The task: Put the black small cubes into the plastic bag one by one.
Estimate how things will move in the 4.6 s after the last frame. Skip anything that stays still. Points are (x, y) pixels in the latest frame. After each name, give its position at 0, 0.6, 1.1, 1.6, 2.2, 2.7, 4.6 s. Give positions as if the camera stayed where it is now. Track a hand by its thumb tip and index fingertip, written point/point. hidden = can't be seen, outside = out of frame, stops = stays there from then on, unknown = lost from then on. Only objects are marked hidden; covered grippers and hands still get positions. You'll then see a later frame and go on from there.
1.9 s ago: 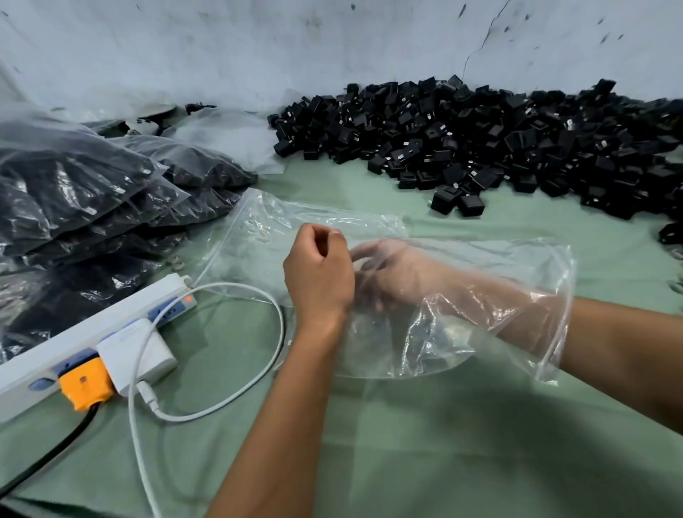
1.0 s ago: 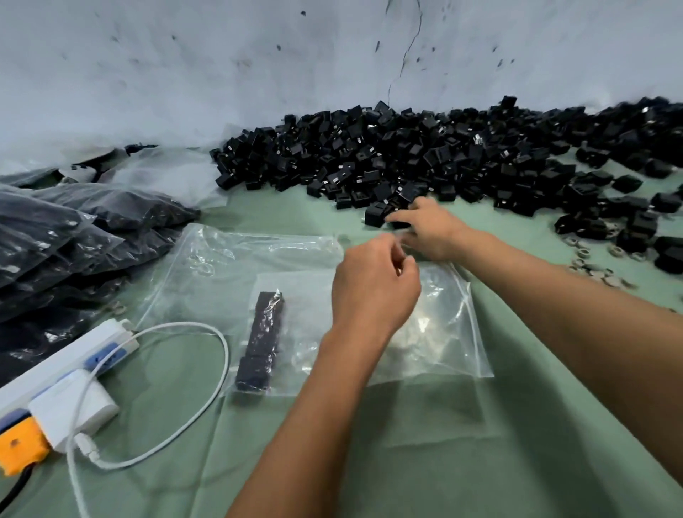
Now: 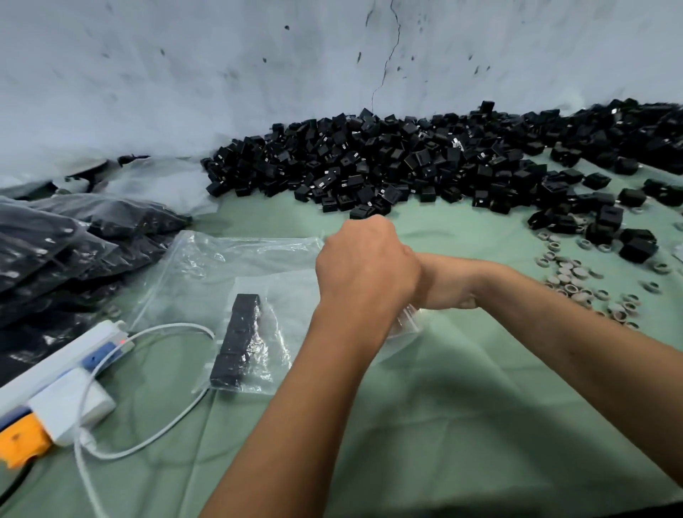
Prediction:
clear plastic zip bag: (309, 329) (311, 321) (338, 323) (348, 322) (349, 324) (346, 321) (346, 327)
small black cube: hidden hidden (309, 310) (280, 304) (267, 288) (251, 290) (250, 289)
left hand: (391, 241)/(381, 254) (404, 255)/(389, 268) (245, 244)/(261, 267) (230, 253)/(253, 278) (243, 282)/(245, 285) (220, 274)/(227, 290) (175, 272)/(198, 275)

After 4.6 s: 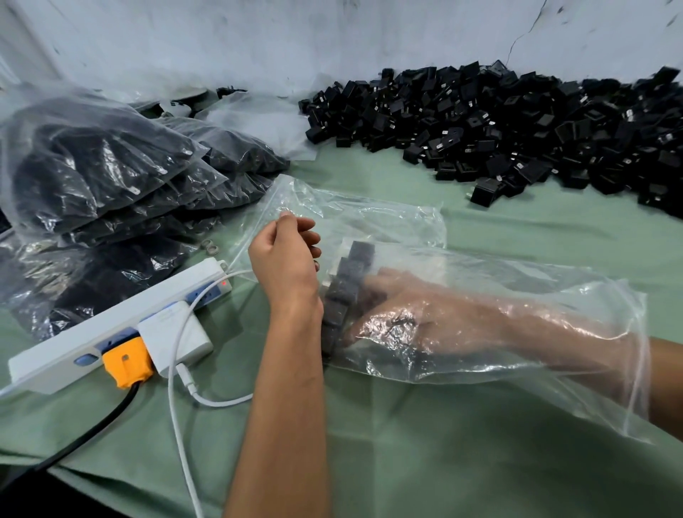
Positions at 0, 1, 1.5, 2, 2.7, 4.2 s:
clear plastic zip bag: (475, 326) (478, 324) (479, 324) (480, 324) (480, 326) (444, 316)
left hand: (288, 219)/(312, 227) (328, 211)/(351, 237) (329, 211)/(349, 235) (326, 208)/(345, 232) (405, 239)/(391, 225) (544, 276)/(538, 293)
right hand: (404, 298)/(371, 290) (399, 314)/(376, 263) (381, 278)/(377, 265) (382, 276)/(370, 280) (421, 278)/(388, 257) (597, 243)/(592, 281)

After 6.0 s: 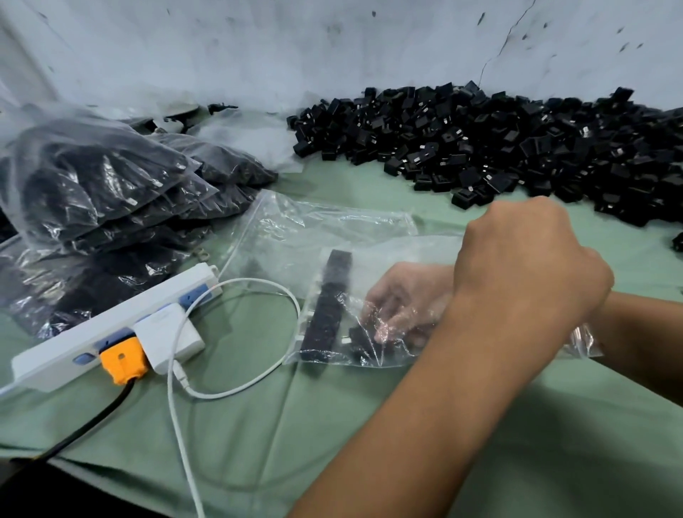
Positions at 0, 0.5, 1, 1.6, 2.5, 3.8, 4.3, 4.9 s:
clear plastic zip bag: hidden hidden (416, 316) (413, 322) (426, 316) hidden hidden (427, 330)
small black cube: (463, 198) (463, 198) (463, 198) (461, 195) (517, 286) hidden hidden (360, 327)

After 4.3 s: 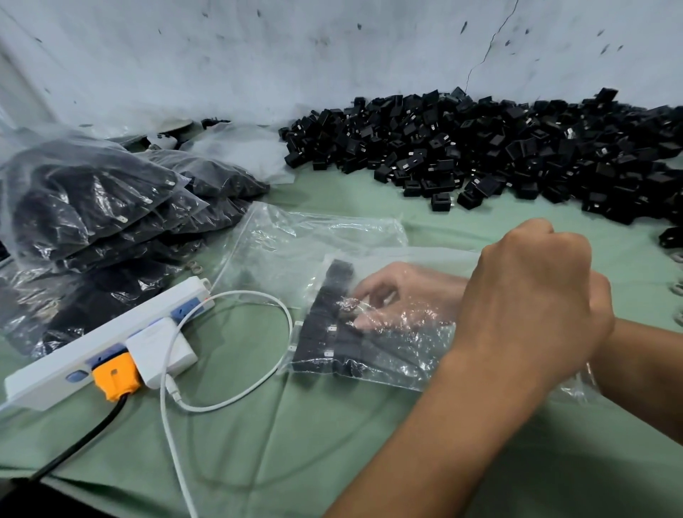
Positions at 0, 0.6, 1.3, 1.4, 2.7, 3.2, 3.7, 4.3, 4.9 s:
clear plastic zip bag: hidden (418, 335) (413, 336) (414, 335) (435, 327) (451, 322) (437, 315) (435, 318) (427, 332)
small black cube: hidden hidden (498, 204) (503, 206) (435, 329) (389, 305) (364, 306) (349, 309) (358, 313)

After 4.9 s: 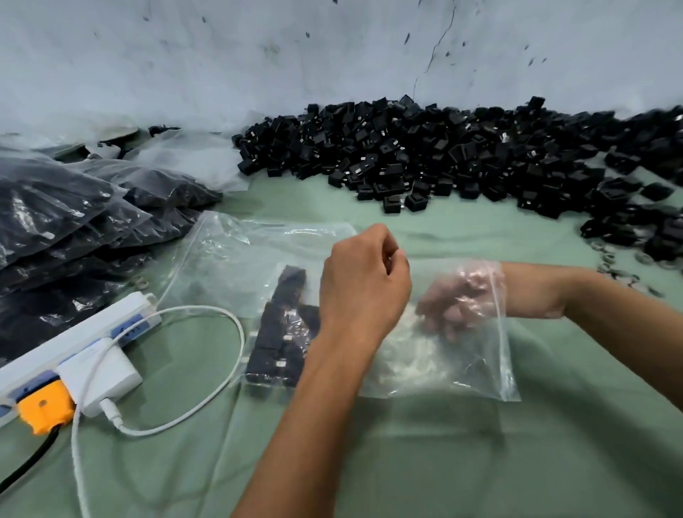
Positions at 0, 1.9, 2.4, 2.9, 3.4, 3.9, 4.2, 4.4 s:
clear plastic zip bag: (382, 329) (387, 327) (394, 325) (396, 322) (399, 324) (383, 327) (379, 330) (376, 335)
small black cube: (392, 204) hidden (367, 302) (328, 293) stops
left hand: (396, 248)/(397, 258) (499, 262)/(479, 287) (354, 220)/(352, 266) (265, 233)/(277, 263) (262, 236)/(272, 263) (325, 236)/(321, 278) (503, 263)/(468, 291) (527, 307)/(486, 308)
right hand: (450, 319)/(426, 315) (467, 335)/(473, 349) (399, 307)/(361, 294) (339, 322)/(344, 303) (349, 299)/(323, 284) (405, 302)/(379, 279) (524, 287)/(498, 292) (492, 243)/(470, 243)

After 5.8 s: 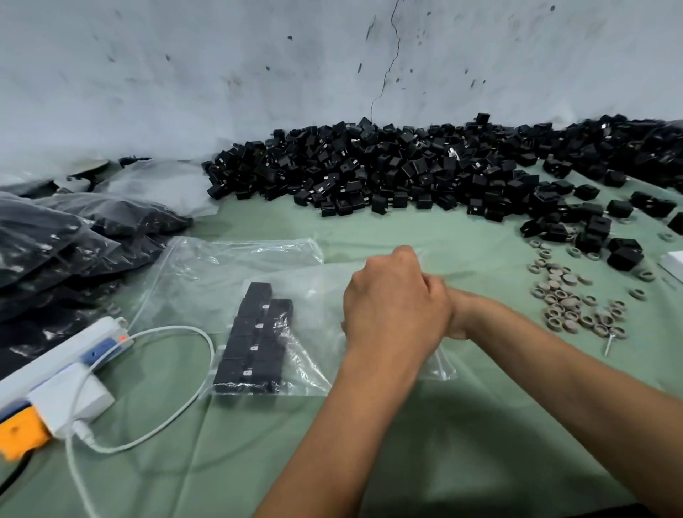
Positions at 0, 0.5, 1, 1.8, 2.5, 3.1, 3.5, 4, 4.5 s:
clear plastic zip bag: (331, 329) (327, 326) (336, 334) (350, 333) (351, 334) (347, 338) (351, 338) (345, 338) (337, 337)
small black cube: hidden hidden (306, 312) (307, 306) (285, 291) (275, 294) (283, 293) (283, 293) hidden
left hand: (424, 265)/(411, 278) (425, 261)/(414, 273) (278, 269)/(278, 279) (275, 295)/(275, 294) (273, 294)/(265, 283) (272, 297)/(260, 280) (257, 297)/(258, 283) (295, 280)/(278, 262) (310, 297)/(283, 265)

